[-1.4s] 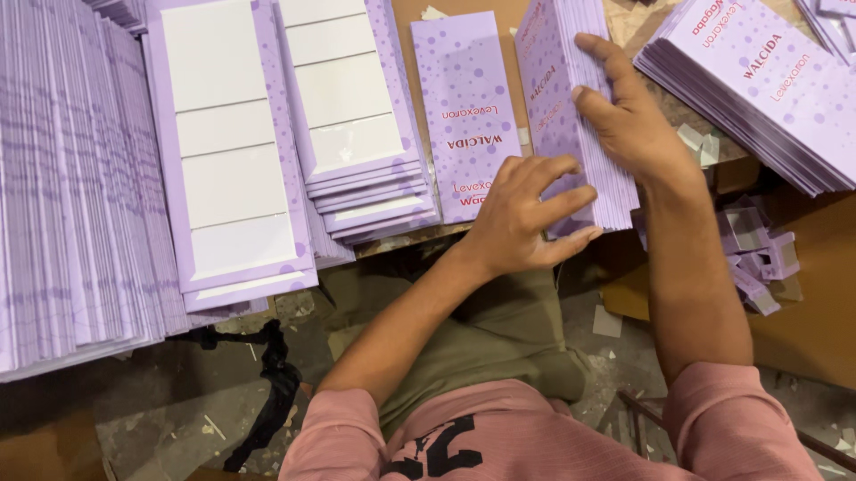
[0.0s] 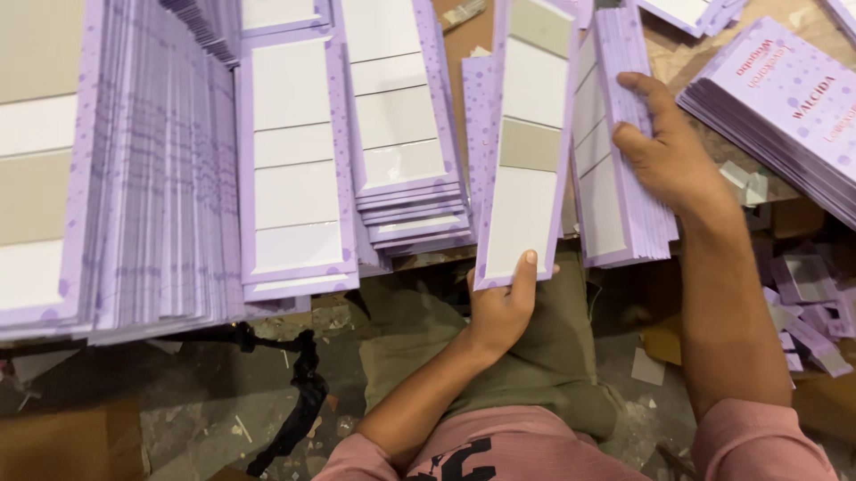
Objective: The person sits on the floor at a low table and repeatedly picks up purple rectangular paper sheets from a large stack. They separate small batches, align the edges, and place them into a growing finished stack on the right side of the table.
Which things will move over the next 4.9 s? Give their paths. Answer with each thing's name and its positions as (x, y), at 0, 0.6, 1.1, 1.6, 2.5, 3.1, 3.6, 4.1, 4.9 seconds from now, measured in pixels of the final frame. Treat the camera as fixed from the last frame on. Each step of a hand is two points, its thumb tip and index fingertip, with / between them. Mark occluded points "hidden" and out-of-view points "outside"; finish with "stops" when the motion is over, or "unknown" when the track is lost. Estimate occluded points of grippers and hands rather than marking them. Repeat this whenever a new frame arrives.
bundle of purple printed sheets: (618, 140) (623, 144) (613, 142) (620, 144) (633, 139) (617, 145) (628, 238) (602, 149) (598, 141)
purple sheet with two grey panels: (528, 140) (395, 238) hidden hidden (296, 159) stops
purple sheet with white panels: hidden hidden hidden hidden (590, 141) (559, 144) (617, 129) (322, 190) (309, 189)
left hand: (531, 255)/(541, 255) (313, 294)/(271, 281) unknown

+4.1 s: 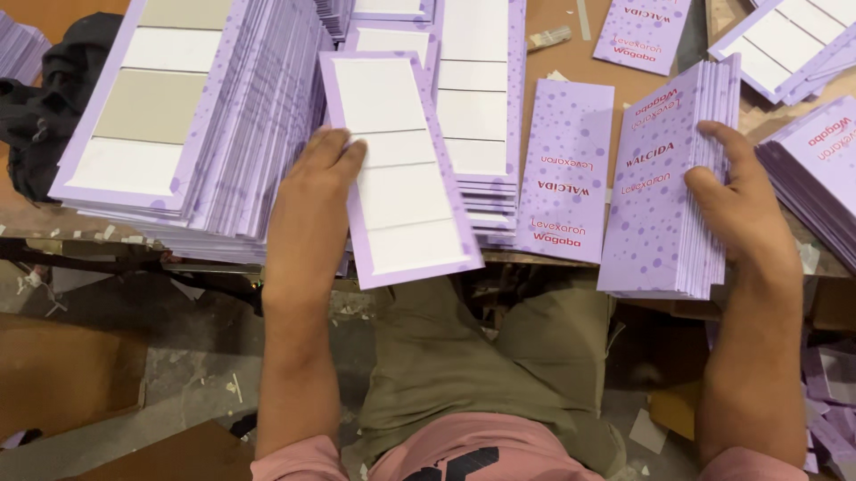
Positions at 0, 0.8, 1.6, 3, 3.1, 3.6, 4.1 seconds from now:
bundle of purple printed sheets: (671, 180) (670, 171) (671, 177) (658, 173) (655, 172) (670, 172) (676, 171)
purple sheet with white panels: (399, 167) (389, 163) (377, 147) (374, 132) stops
left hand: (346, 176)/(355, 149) (429, 284)/(434, 229) (418, 252)/(423, 207) (641, 238)/(615, 215) (643, 236)/(617, 212) (636, 227)/(621, 209) (646, 226)/(626, 212)
right hand: (694, 174)/(702, 127) (693, 167)/(696, 120) (694, 173)/(698, 125) (657, 176)/(713, 127) (655, 176)/(711, 128) (657, 173)/(704, 121) (670, 177)/(700, 125)

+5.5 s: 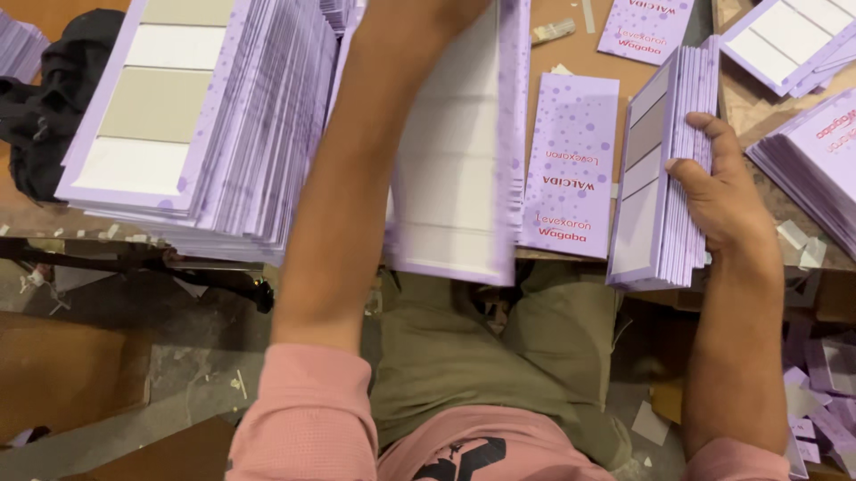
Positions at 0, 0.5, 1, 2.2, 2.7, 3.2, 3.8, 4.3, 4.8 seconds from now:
bundle of purple printed sheets: (666, 167) (673, 169) (669, 166) (683, 170) (665, 171) (661, 170) (660, 166) stops
purple sheet with white panels: hidden (385, 125) (378, 112) (353, 115) (353, 115) (353, 115) (353, 115) hidden hidden
purple sheet with one grey panel: (642, 167) (648, 168) (642, 166) (585, 149) (427, 96) (447, 87) (447, 115) (363, 86) (342, 106)
right hand: (672, 164)/(684, 122) (678, 164)/(692, 124) (671, 162)/(690, 120) (675, 171)/(700, 124) (679, 171)/(705, 119) (676, 170)/(706, 119) stops

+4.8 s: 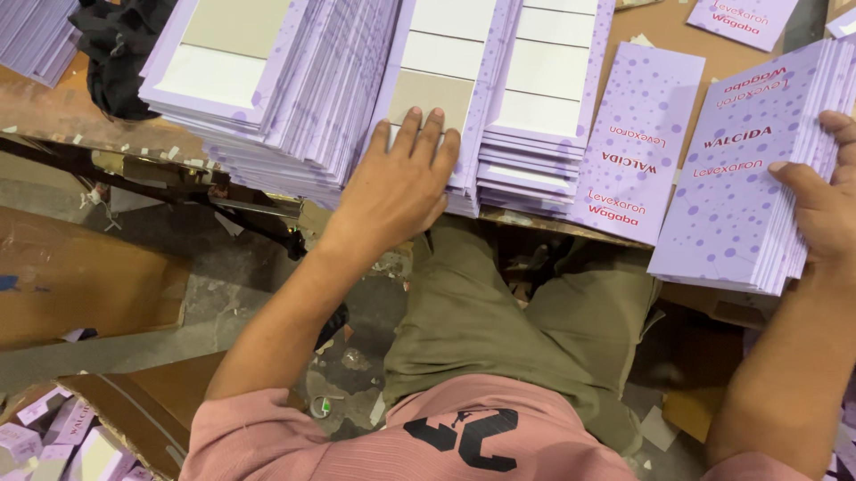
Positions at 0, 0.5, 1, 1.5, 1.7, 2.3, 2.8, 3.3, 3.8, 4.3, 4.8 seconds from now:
bundle of purple printed sheets: (752, 167) (747, 169) (740, 175) (743, 169) (742, 172) (740, 171) (767, 177) (743, 180) (843, 192) (831, 182) (810, 184)
purple sheet with one grey panel: (439, 60) (444, 64) (452, 56) (448, 62) (447, 58) (448, 56) (463, 89) stops
left hand: (437, 197)/(445, 132) (466, 185)/(467, 136) (477, 79)/(407, 26) (483, 71)/(426, 37) (544, 115)/(521, 55) (509, 92)/(503, 37) (736, 244)/(745, 195) (753, 241)/(704, 183) (801, 245)/(801, 172) (768, 244)/(752, 212) (742, 256)/(741, 218)
right hand: (777, 170)/(819, 122) (774, 176)/(816, 130) (765, 185)/(805, 137) (768, 179)/(811, 128) (765, 176)/(810, 124) (756, 173)/(789, 123) (755, 188)/(787, 140) (765, 192)/(781, 164) (844, 227)/(823, 205) (759, 239)/(797, 208) (802, 242)/(809, 219)

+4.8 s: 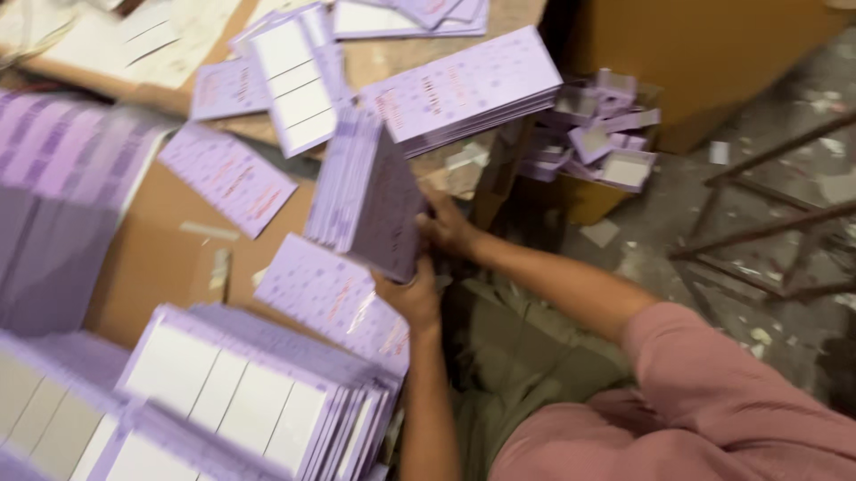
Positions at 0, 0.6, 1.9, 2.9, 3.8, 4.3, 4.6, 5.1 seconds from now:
bundle of purple printed sheets: (368, 194) (321, 192) (389, 235) (355, 186) (389, 195) (392, 185) (417, 210) (425, 241)
left hand: (423, 249)/(390, 241) (407, 237)/(370, 236) (416, 242)/(383, 242) (408, 231)/(370, 232) (402, 246)/(374, 241) (447, 274)/(419, 275) (485, 247)/(444, 251) (439, 263)/(415, 256)
right hand: (417, 220)/(398, 187) (396, 214)/(383, 190) (413, 192)/(418, 199) (405, 197)/(392, 187) (429, 204)/(413, 204) (444, 207)/(414, 189) (422, 233)/(405, 213) (418, 247)/(404, 215)

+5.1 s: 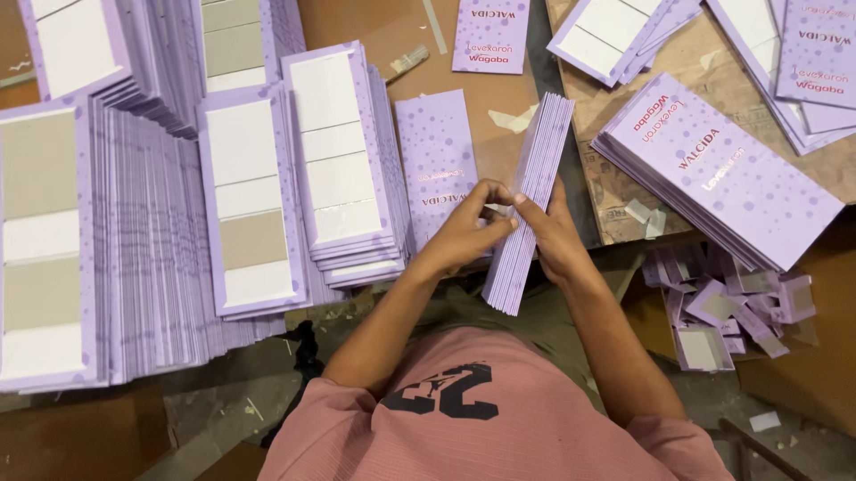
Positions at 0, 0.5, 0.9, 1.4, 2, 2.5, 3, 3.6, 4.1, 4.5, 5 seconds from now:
bundle of purple printed sheets: (528, 200) (530, 193) (530, 193) (535, 194) (534, 190) (533, 193) (533, 197) (563, 152) (569, 210) (571, 215) (554, 207)
purple sheet with one grey panel: hidden hidden hidden hidden (517, 182) (502, 182) (511, 178) (521, 221) (424, 159) (496, 147) (472, 189)
left hand: (517, 223)/(511, 199) (503, 218)/(485, 184) (510, 220)/(490, 178) (447, 187)/(448, 151) (516, 213)/(499, 176) (497, 209)/(483, 173) (502, 205)/(489, 175) (480, 237)/(471, 243) (398, 155)/(390, 170) (483, 212)/(492, 167) (507, 203)/(489, 175)
right hand: (520, 197)/(540, 168) (521, 193)/(542, 167) (519, 193)/(546, 164) (523, 193)/(548, 164) (523, 191)/(549, 165) (519, 193)/(547, 165) (517, 199)/(550, 168) (540, 206)/(564, 164) (573, 205)/(595, 163) (574, 208)/(598, 167) (548, 199)/(578, 155)

